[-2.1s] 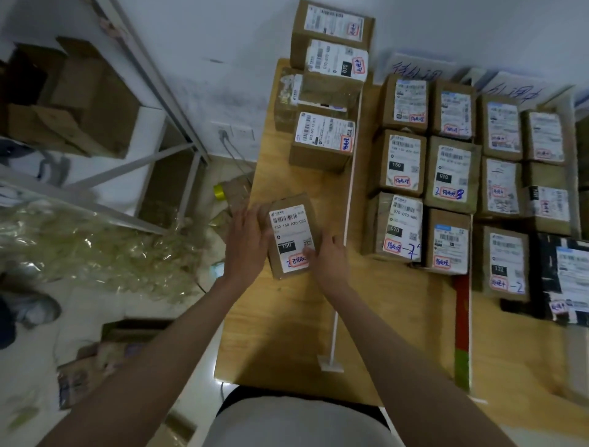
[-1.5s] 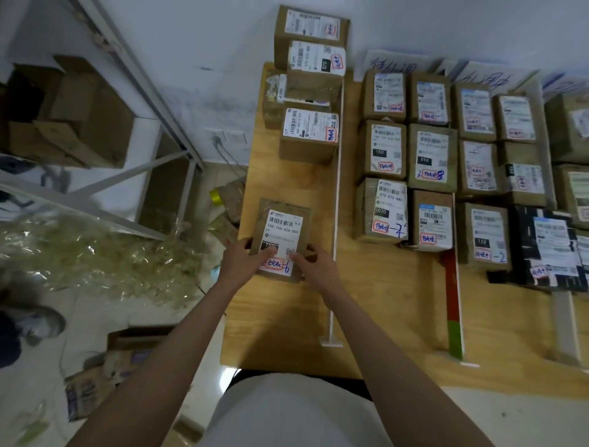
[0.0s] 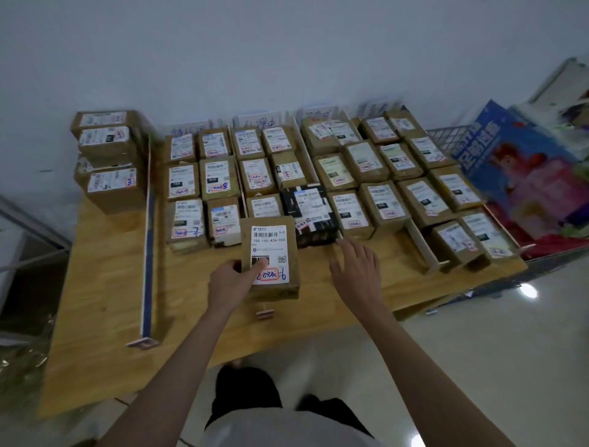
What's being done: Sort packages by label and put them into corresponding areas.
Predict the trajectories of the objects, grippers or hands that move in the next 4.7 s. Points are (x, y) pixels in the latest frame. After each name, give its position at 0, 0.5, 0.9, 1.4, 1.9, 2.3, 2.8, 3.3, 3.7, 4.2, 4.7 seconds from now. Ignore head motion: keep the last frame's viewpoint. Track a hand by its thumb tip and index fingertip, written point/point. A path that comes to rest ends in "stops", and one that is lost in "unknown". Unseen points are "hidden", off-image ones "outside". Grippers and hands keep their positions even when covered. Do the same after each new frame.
cardboard parcel with label marked 6: (270, 257) (340, 223) (377, 219) (412, 241) (402, 250) (399, 246) (400, 244) (404, 243) stops
left hand: (265, 258)/(257, 266) (339, 225)/(331, 229) (377, 219)/(367, 223) (415, 245)/(406, 249) (409, 253)/(393, 261) (408, 248)/(389, 258) (408, 247)/(388, 256) (408, 242)/(380, 249) (393, 227)/(367, 224) (312, 273)/(282, 260) (220, 300)/(190, 287)
right hand: (335, 260)/(340, 240) (395, 226)/(398, 213) (417, 212)/(418, 202) (449, 219)/(447, 208) (456, 228)/(452, 215) (456, 234)/(454, 225) (459, 237)/(456, 225) (462, 231)/(459, 221) (438, 212)/(431, 198) (358, 240)/(350, 221) (281, 268)/(274, 242)

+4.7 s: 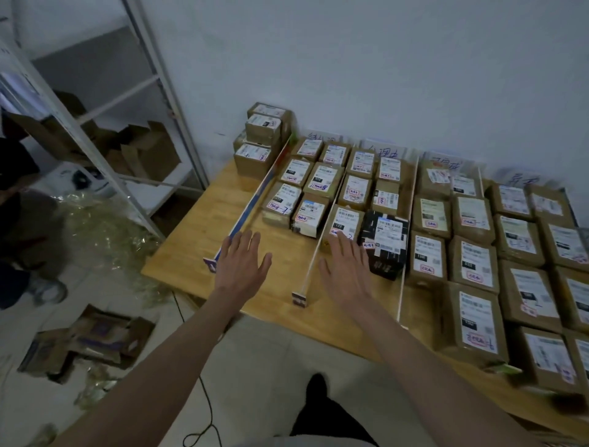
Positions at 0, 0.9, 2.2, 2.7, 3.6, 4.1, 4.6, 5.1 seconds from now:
narrow cardboard parcel with white label: (252, 158) (252, 158) (242, 165) (239, 163) (265, 190) (261, 231) stops
left hand: (269, 253)/(256, 234) (227, 183)/(221, 173) (230, 155)/(233, 150) (222, 154)/(226, 147) (228, 191)/(229, 184) (227, 208)/(226, 199) (222, 206)/(221, 197) (217, 187)/(217, 177)
right hand: (325, 257)/(330, 236) (269, 188)/(278, 177) (241, 164)/(251, 163) (237, 164)/(242, 168) (258, 191)/(266, 196) (258, 232)/(266, 238) (259, 231)/(271, 238) (265, 197)/(278, 192)

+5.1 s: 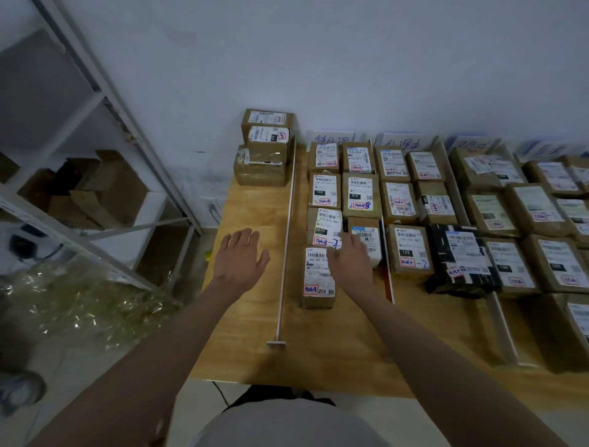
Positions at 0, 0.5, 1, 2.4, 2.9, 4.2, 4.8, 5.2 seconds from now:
small cardboard parcel with 070 label: (268, 141) (268, 141) (268, 141) (269, 165) (339, 184) (422, 306) (415, 307) (423, 302)
left hand: (265, 249)/(254, 233) (236, 203)/(226, 189) (243, 143)/(236, 136) (257, 139)/(254, 141) (294, 170)/(288, 165) (388, 273)/(375, 261) (386, 270)/(368, 261) (369, 286)/(355, 265)
right hand: (330, 247)/(339, 235) (296, 198)/(302, 186) (282, 143)/(287, 138) (270, 160)/(272, 169) (345, 179)/(346, 192) (435, 309)/(430, 310) (430, 303)/(428, 307) (438, 291)/(442, 275)

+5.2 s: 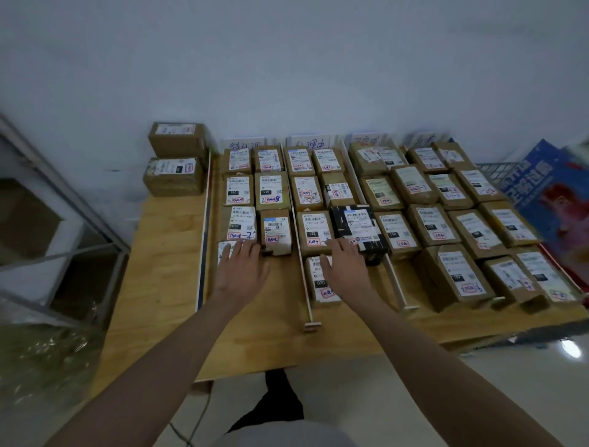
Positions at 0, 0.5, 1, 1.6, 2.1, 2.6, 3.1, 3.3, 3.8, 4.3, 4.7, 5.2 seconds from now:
cardboard parcel with crinkled tape and 070 label: (173, 174) (173, 174) (173, 174) (173, 174) (176, 171) (169, 197) (165, 209) (162, 205) (192, 179) (304, 211) (396, 260) (437, 276)
left hand: (266, 261)/(255, 246) (204, 271)/(191, 253) (143, 236)/(130, 223) (130, 193)/(122, 185) (157, 174)/(149, 170) (165, 187)/(142, 178) (158, 203)/(152, 204) (143, 189)/(145, 199) (153, 175)/(155, 178) (255, 205)/(250, 196) (345, 251)/(334, 239) (400, 263)/(386, 252)
right hand: (324, 255)/(328, 242) (276, 258)/(280, 239) (213, 218)/(219, 201) (187, 184)/(193, 175) (189, 172)/(191, 163) (166, 202)/(172, 202) (164, 208)/(172, 213) (164, 204)/(172, 213) (195, 178)/(199, 190) (311, 216)/(312, 228) (413, 271)/(408, 281) (460, 284)/(453, 293)

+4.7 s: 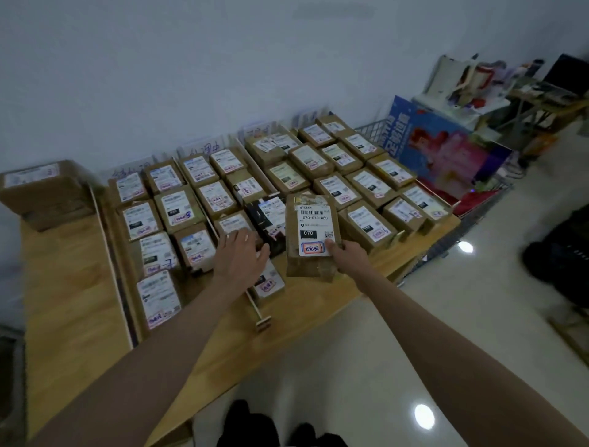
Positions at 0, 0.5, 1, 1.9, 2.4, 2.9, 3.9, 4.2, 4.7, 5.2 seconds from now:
cardboard parcel with crinkled tape and 070 label: (312, 234) (349, 234) (349, 229) (341, 224) (338, 237) stops
left hand: (265, 243)/(253, 235) (317, 235)/(304, 230) (327, 227)/(316, 228) (325, 224)/(317, 223) (329, 234)/(319, 230) (343, 245)/(317, 230) (287, 232)/(264, 227) (240, 256)/(217, 255) (135, 308)/(116, 304) (60, 284)/(43, 278)
right hand: (328, 238)/(328, 248) (367, 234)/(365, 243) (365, 223)/(365, 236) (358, 216)/(359, 228) (356, 230)/(359, 228) (364, 234)/(362, 218) (326, 202)/(317, 188) (285, 220)/(276, 205) (203, 263)/(200, 243) (139, 241)/(142, 223)

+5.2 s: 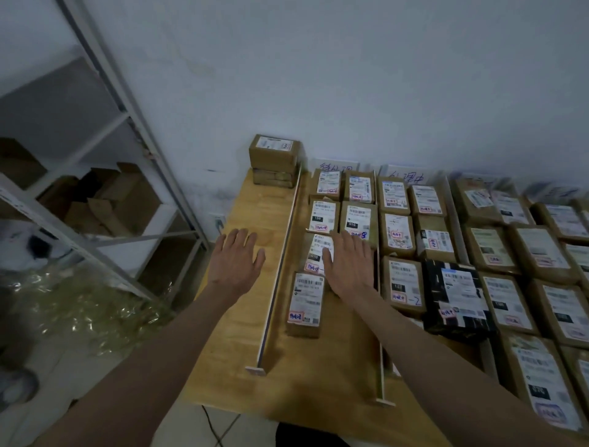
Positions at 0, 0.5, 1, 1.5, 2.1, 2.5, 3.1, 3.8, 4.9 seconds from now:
large cardboard parcel with white label: (274, 152) (274, 152) (274, 152) (276, 151) (269, 167) (284, 169) (341, 201) (447, 277) (475, 370)
left hand: (260, 250)/(252, 236) (255, 202)/(247, 195) (256, 151)/(249, 147) (261, 144)/(251, 149) (263, 146)/(252, 146) (260, 153)/(256, 161) (298, 202)/(291, 199) (395, 288)/(375, 273) (436, 373)/(414, 358)
right hand: (326, 250)/(335, 232) (307, 199)/(314, 189) (294, 154)/(299, 152) (292, 149)/(296, 146) (279, 165)/(287, 168) (288, 171)/(294, 181) (349, 211)/(353, 222) (473, 298)/(466, 300) (503, 394)/(500, 402)

